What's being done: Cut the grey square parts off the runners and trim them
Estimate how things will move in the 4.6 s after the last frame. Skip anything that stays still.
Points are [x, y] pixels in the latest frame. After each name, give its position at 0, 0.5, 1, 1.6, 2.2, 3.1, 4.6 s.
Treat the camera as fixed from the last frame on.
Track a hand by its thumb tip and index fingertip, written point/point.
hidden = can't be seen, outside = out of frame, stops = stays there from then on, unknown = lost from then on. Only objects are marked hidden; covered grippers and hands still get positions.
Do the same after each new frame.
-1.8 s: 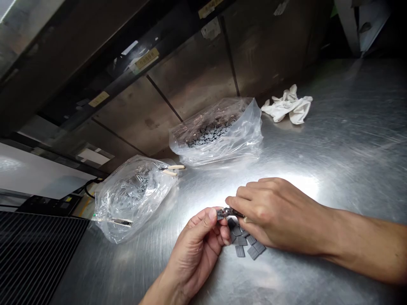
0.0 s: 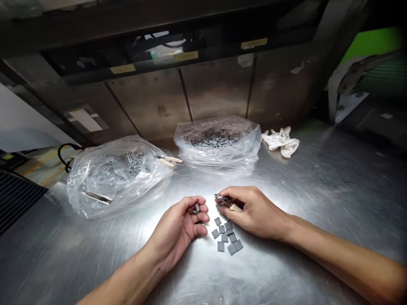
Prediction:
small side cutters with cream handles: [226, 201] [234, 208] [234, 207] [229, 211] [229, 212] [226, 218] [226, 213]
grey square part: [197, 208] [214, 212] [214, 209] [216, 210] [217, 213] [216, 211] [215, 210]
left hand: [199, 201]/[205, 201] [215, 211]/[220, 214] [213, 208]/[217, 203] [215, 209]/[218, 206] stops
right hand: [225, 208]/[218, 207] [219, 215]/[214, 209] [235, 209]/[225, 204] [233, 210]/[227, 207] [236, 208]/[228, 206] [235, 214]/[228, 213] [232, 214]/[232, 216]

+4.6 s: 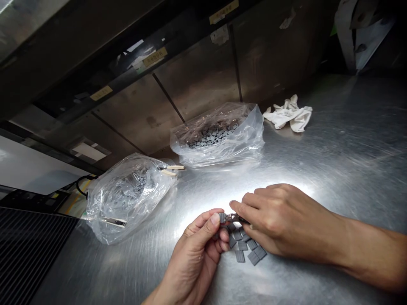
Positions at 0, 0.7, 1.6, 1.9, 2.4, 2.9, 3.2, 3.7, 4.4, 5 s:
small side cutters with cream handles: [237, 218] [234, 222] [240, 217] [238, 218] [238, 219] [239, 219] [247, 202] [243, 211] [249, 203] [244, 209]
grey square part: [222, 218] [222, 218] [221, 215] [222, 216] [223, 217] [224, 216] [221, 215] [213, 225] [225, 222] [227, 223]
left hand: [222, 215]/[225, 214] [224, 216]/[222, 214] [219, 213]/[221, 208] [222, 213]/[222, 208] [222, 214]/[223, 209] [223, 214]/[224, 209] [220, 214]/[222, 208] [214, 211]/[223, 218] [223, 217]/[227, 223] [226, 220]/[231, 226]
right hand: [244, 217]/[244, 220] [244, 224]/[240, 224] [249, 221]/[247, 222] [247, 220]/[246, 221] [249, 218]/[246, 222] [251, 217]/[247, 221] [249, 206]/[246, 211] [244, 218]/[231, 219] [237, 215]/[232, 211] [233, 220]/[228, 223]

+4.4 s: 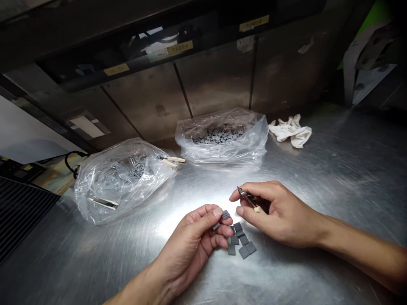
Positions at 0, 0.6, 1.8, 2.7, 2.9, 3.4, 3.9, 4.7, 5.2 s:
small side cutters with cream handles: [250, 201] [245, 205] [239, 214] [238, 217] [238, 217] [236, 216] [236, 216] [240, 218] [241, 219]
left hand: [223, 210]/[227, 216] [226, 214]/[230, 219] [226, 213]/[218, 212] [231, 217]/[228, 211] [232, 218]/[228, 212] [230, 217]/[227, 211] [231, 218]/[227, 212] [231, 218]/[229, 214] [232, 218]/[230, 215]
right hand: [237, 210]/[232, 207] [233, 214]/[227, 216] [242, 216]/[235, 217] [241, 217]/[236, 218] [242, 218]/[238, 220] [242, 217]/[238, 220] [241, 218]/[238, 222] [242, 220]/[241, 225] [243, 221]/[240, 225]

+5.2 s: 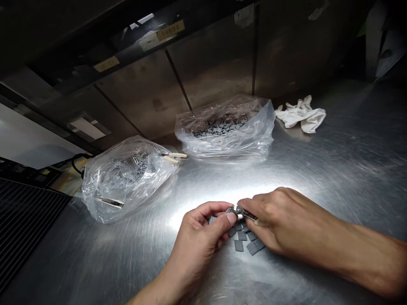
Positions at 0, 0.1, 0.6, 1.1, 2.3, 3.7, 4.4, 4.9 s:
small side cutters with cream handles: [248, 214] [248, 214] [258, 185] [252, 191] [241, 204] [240, 205] stops
grey square part: [230, 211] [230, 211] [224, 204] [221, 200] [226, 206] stops
left hand: [237, 214]/[235, 210] [237, 215]/[235, 211] [226, 203]/[232, 200] [221, 200]/[226, 195] [228, 204]/[233, 201] [228, 204]/[232, 203] stops
right hand: [250, 216]/[247, 220] [251, 216]/[247, 221] [246, 189]/[237, 188] [249, 193]/[242, 188] [244, 203]/[242, 201] [243, 203]/[244, 204] [242, 210]/[245, 211] [244, 208]/[247, 211]

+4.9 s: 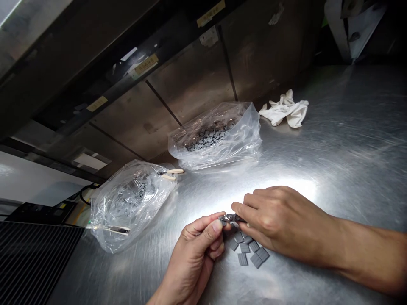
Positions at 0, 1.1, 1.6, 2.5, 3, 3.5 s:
small side cutters with cream handles: [237, 218] [235, 222] [234, 221] [237, 216] [239, 194] [238, 207]
left hand: [222, 220]/[227, 217] [218, 219]/[218, 214] [218, 219]/[218, 214] [218, 217]/[221, 211] [221, 217]/[225, 215] [220, 218]/[227, 218]
right hand: [241, 218]/[245, 221] [239, 224]/[243, 224] [239, 224]/[244, 225] [241, 215]/[248, 215] [230, 201]/[238, 202] [230, 214]/[230, 208]

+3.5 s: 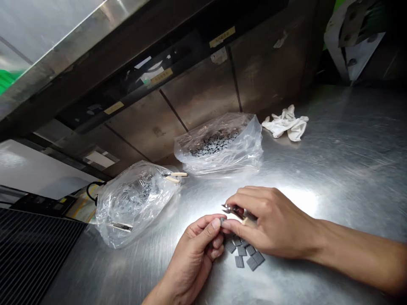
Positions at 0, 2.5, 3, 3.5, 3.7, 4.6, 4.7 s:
small side cutters with cream handles: [238, 211] hidden hidden [246, 197] [244, 196] [234, 213] [234, 213]
grey square part: [223, 220] hidden hidden [200, 214] [210, 214] [217, 216] [218, 217]

